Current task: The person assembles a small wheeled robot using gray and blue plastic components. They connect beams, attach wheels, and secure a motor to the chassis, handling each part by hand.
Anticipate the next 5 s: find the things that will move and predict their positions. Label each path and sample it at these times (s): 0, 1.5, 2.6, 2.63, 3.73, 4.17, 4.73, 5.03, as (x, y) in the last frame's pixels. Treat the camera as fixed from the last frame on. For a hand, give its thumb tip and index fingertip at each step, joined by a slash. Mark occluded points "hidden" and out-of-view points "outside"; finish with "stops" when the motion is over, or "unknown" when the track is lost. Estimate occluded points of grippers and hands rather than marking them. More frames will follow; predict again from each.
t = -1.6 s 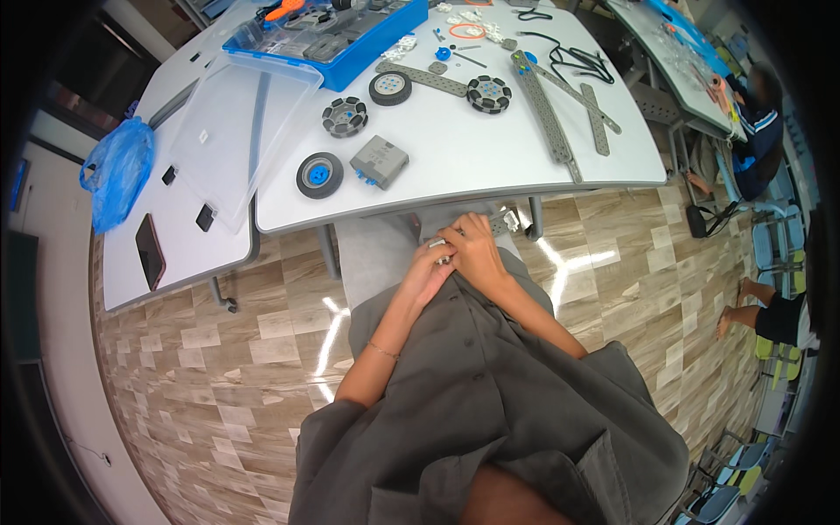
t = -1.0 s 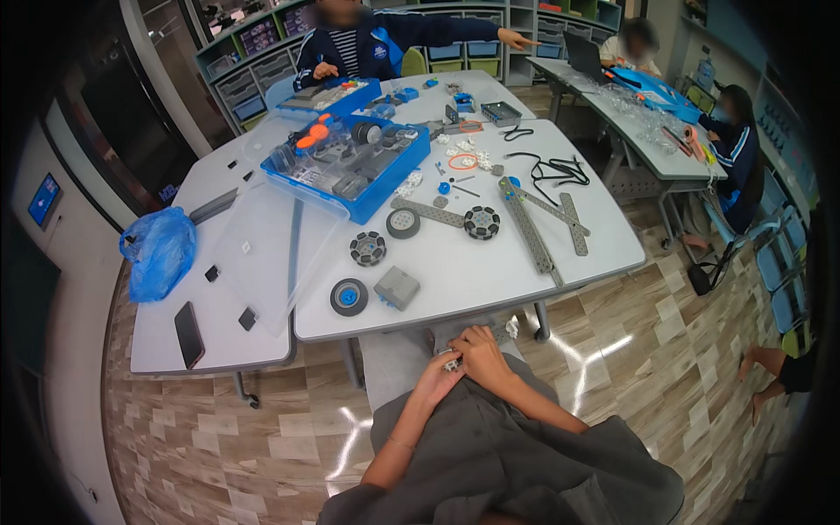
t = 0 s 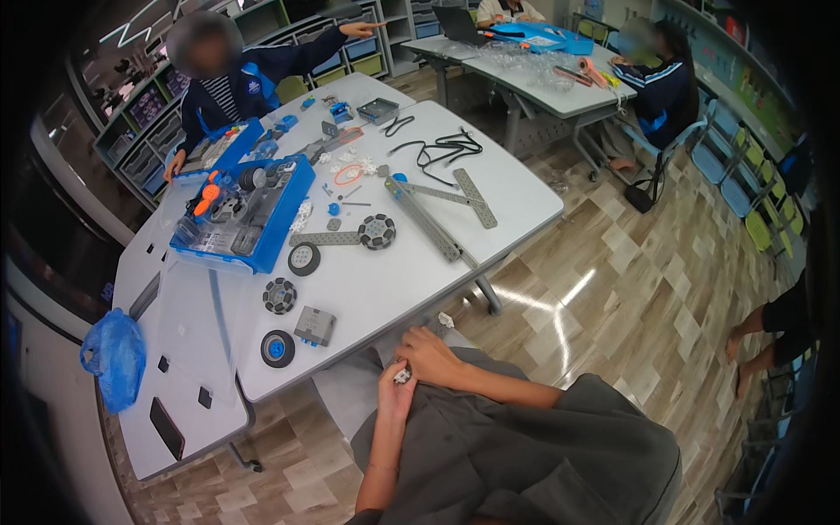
gray beam assembly with white connectors: (420, 352) (414, 346) (414, 419) (417, 416) (422, 399) (401, 386) (375, 384) (377, 387)
left hand: (401, 361)/(403, 353) (395, 362)/(388, 353) (386, 372)/(399, 360) (390, 368)/(401, 358) (406, 372)/(401, 353) (405, 387)/(375, 354) (396, 390)/(356, 362) (398, 388)/(359, 362)
right hand: (405, 362)/(402, 355) (405, 351)/(400, 339) (406, 384)/(385, 355) (406, 383)/(386, 353) (423, 372)/(410, 353) (412, 373)/(389, 343) (386, 397)/(385, 363) (388, 399)/(391, 368)

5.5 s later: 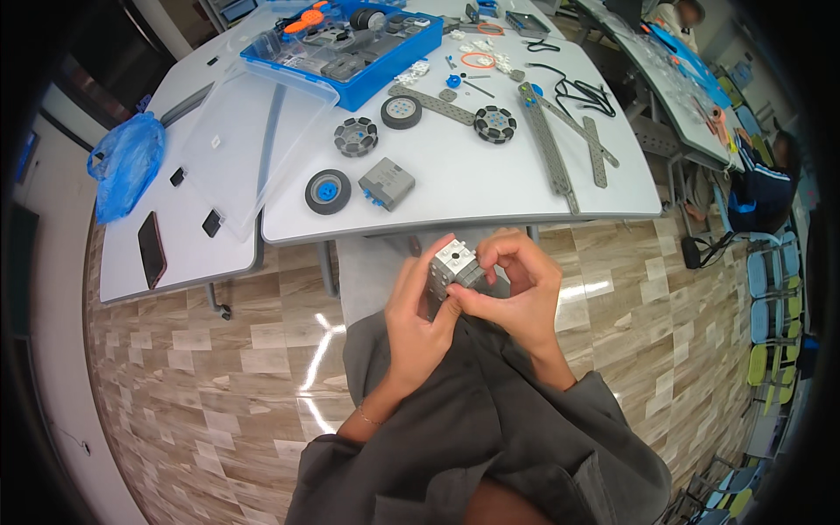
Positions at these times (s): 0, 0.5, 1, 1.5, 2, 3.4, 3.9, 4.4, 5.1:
gray beam assembly with white connectors: (451, 269) (453, 270) (438, 263) (438, 275) (427, 264) (481, 247) (468, 215) (396, 224) (403, 212)
small gray square plate: (471, 274) (473, 273) (469, 269) (466, 265) (448, 250) (490, 166) (451, 139) stops
left hand: (472, 287)/(450, 240) (473, 289)/(455, 240) (454, 284)/(418, 231) (444, 293)/(411, 247) (444, 277)/(403, 235) (486, 272)/(474, 231) (468, 248)/(445, 198) (405, 212)/(399, 186) (414, 200)/(421, 180)
right hand: (453, 289)/(480, 265) (460, 286)/(480, 260) (465, 272)/(463, 234) (468, 283)/(466, 245) (449, 269)/(448, 231) (509, 190)/(496, 160) (522, 130)/(516, 117) (447, 250)/(433, 218) (444, 247)/(435, 216)

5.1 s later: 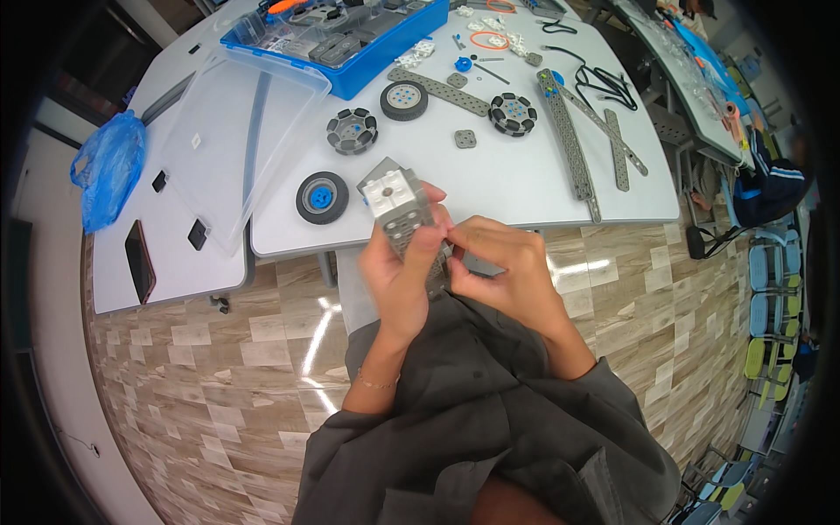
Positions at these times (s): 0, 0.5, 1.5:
gray beam assembly with white connectors: (411, 230) (429, 197) (434, 227)
left hand: (426, 225)/(432, 193) (443, 185)/(446, 170) (378, 178)/(451, 170)
right hand: (456, 265)/(446, 230) (463, 236)/(460, 202) (461, 271)/(458, 250)

